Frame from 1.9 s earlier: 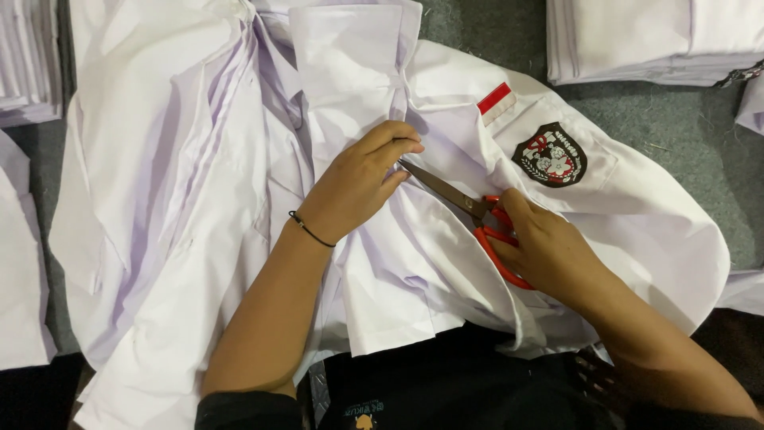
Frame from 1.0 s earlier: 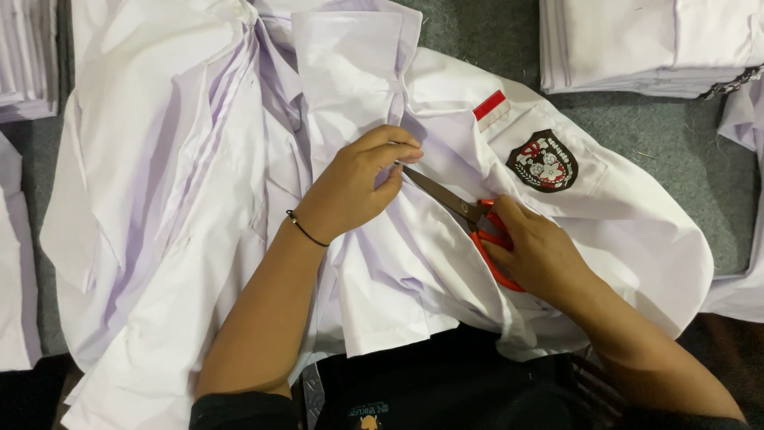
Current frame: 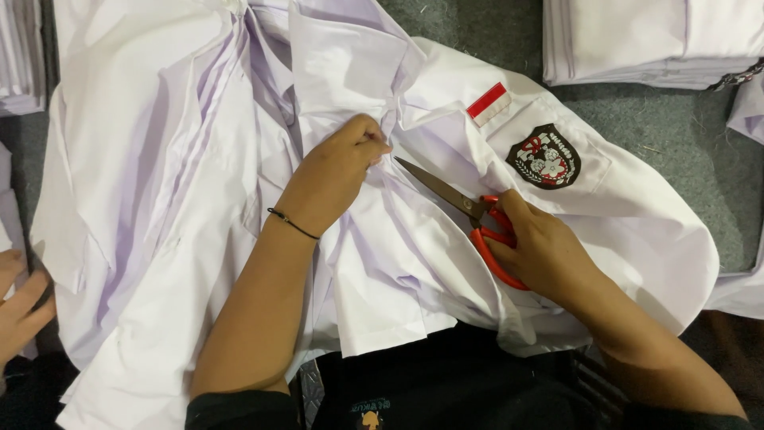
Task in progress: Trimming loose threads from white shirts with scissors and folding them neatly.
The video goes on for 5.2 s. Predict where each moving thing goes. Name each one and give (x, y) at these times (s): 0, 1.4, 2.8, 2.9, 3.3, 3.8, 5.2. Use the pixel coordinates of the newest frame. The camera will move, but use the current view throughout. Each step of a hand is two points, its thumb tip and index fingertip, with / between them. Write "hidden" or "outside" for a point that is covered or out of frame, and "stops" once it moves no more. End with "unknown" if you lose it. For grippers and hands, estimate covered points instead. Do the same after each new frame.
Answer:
red-handled scissors: (480, 213) (485, 194) (633, 164) (636, 160) (551, 118) (522, 110) (681, 182)
white shirt with badge and flag patch: (460, 199) (446, 200) (453, 198) (457, 197) (468, 195) (466, 189) (479, 218)
left hand: (383, 160)/(388, 161) (381, 145)/(374, 156) (414, 161)/(392, 162) (419, 151)/(418, 136) (396, 104)/(432, 100) (426, 110)/(421, 121) (426, 124)/(422, 128)
right hand: (488, 242)/(503, 213) (489, 230)/(502, 191) (610, 201)/(647, 172) (614, 196)/(646, 162) (544, 158)/(570, 124) (516, 139)/(525, 110) (700, 215)/(725, 196)

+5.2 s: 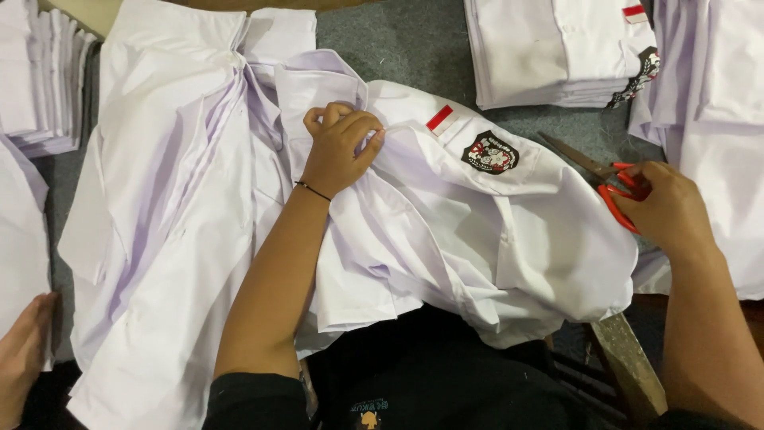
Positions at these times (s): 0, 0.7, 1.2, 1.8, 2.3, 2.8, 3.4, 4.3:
white shirt with badge and flag patch: (430, 203) (418, 201) (418, 198) (418, 192) stops
left hand: (380, 131)/(379, 135) (369, 172)/(356, 164) (390, 159)/(380, 137) (397, 156)/(387, 96) (398, 147)/(367, 102) (404, 155)/(380, 129) (410, 155)/(394, 126) (402, 151)/(396, 130)
right hand: (612, 196)/(630, 181) (484, 173)/(478, 151) (396, 146)/(399, 139) (398, 137)/(401, 144) (407, 132)/(417, 135) (427, 120)/(433, 118) (413, 154)/(420, 150) (412, 149)/(414, 146)

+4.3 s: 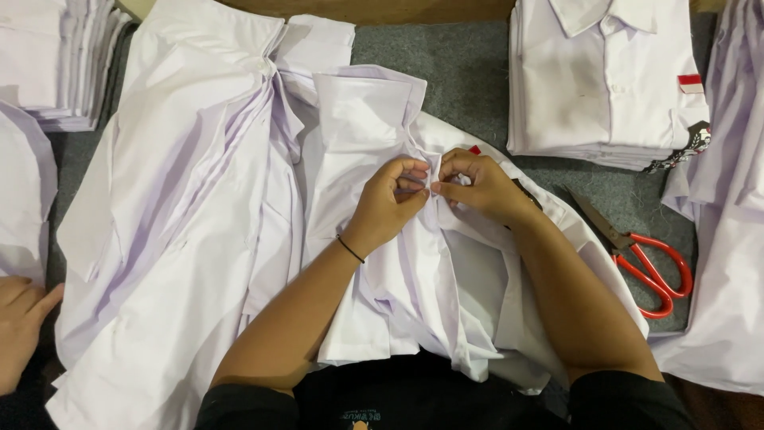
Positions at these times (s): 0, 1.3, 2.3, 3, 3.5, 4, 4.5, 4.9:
left hand: (427, 192)/(425, 168) (421, 182)/(416, 166) (421, 182)/(415, 165) (419, 182)/(412, 153) (419, 182)/(416, 161) (425, 185)/(418, 183) (420, 186)/(415, 188) (417, 186)/(409, 190)

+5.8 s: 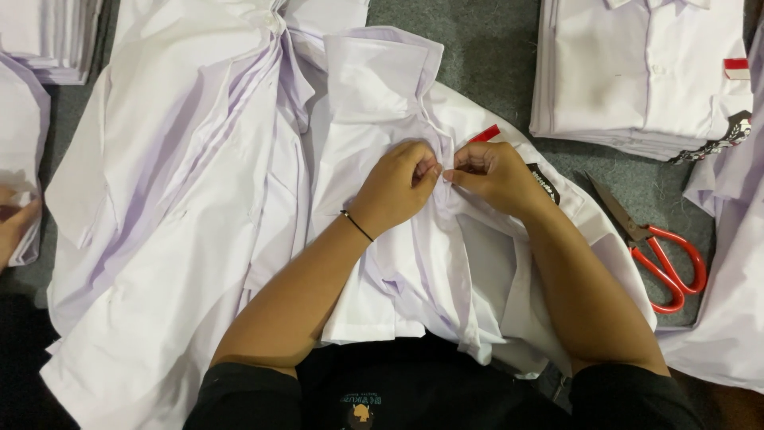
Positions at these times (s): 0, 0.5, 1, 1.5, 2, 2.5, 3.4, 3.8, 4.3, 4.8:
left hand: (433, 170)/(429, 171) (435, 166)/(425, 171) (432, 167)/(426, 170) (437, 164)/(433, 150) (430, 169)/(460, 145) (431, 162)/(426, 164) (437, 162)/(430, 164) (440, 157)/(437, 165) (439, 160)/(435, 160) (381, 114)/(325, 53)
right hand: (452, 177)/(452, 175) (443, 173)/(449, 167) (443, 177)/(447, 166) (446, 173)/(446, 167) (441, 179)/(442, 171) (450, 168)/(450, 162) (453, 160)/(452, 158) (453, 156)/(453, 166) (452, 158)/(451, 163) (440, 181)/(457, 168)

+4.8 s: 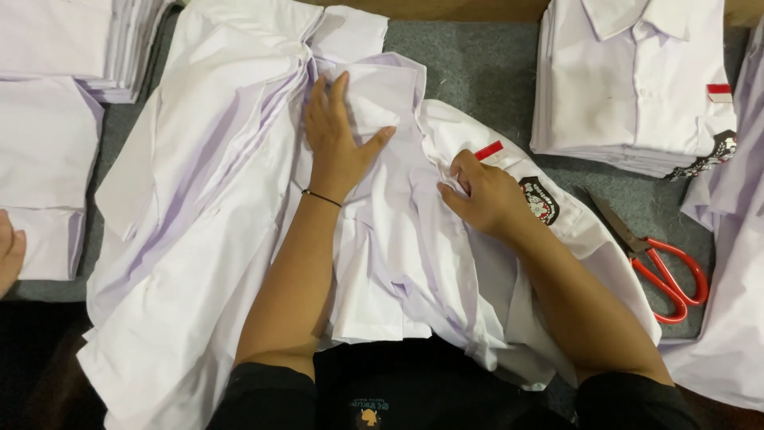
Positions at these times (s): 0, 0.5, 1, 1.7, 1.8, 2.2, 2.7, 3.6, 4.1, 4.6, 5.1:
white shirt with badge and flag patch: (449, 217) (441, 223) (450, 191) (430, 202) (429, 199) (423, 198) (425, 193) (426, 192) (429, 192) (435, 191) (439, 189)
left hand: (392, 129)/(345, 76) (365, 115)/(353, 111) outside (421, 186)/(403, 178) (426, 190)/(404, 180) (424, 188)/(407, 180) (420, 181)/(408, 174) (419, 172)/(412, 156) (416, 166)/(419, 154) (427, 173)/(423, 154) (431, 170)/(425, 148)
right hand: (445, 190)/(460, 178) (467, 215)/(467, 196) (498, 175)/(511, 184) (431, 174)/(447, 166) (430, 172)/(447, 163) (435, 169)/(447, 168) (444, 166)/(452, 165) (453, 168)/(460, 153) (453, 170)/(452, 162) (448, 172)/(445, 159) (441, 179)/(448, 176)

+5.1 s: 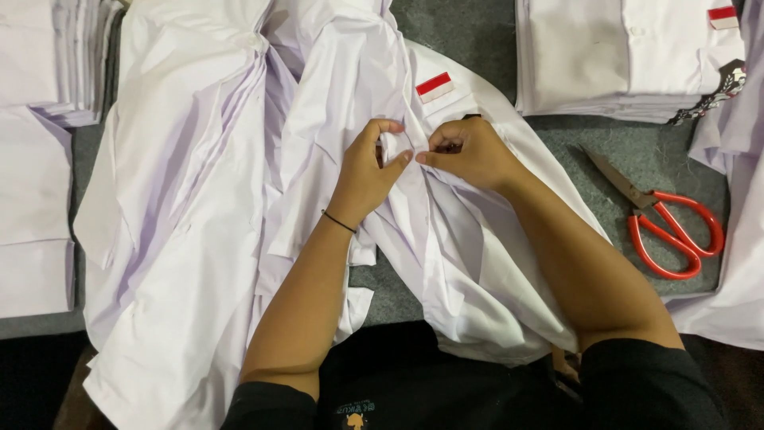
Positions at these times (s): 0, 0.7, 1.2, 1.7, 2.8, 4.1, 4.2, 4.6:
left hand: (409, 153)/(400, 130) (412, 151)/(415, 128) (406, 152)/(408, 127) (410, 151)/(405, 129) (407, 150)/(404, 129) (405, 150)/(402, 123) (405, 152)/(404, 125) (400, 145)/(398, 119)

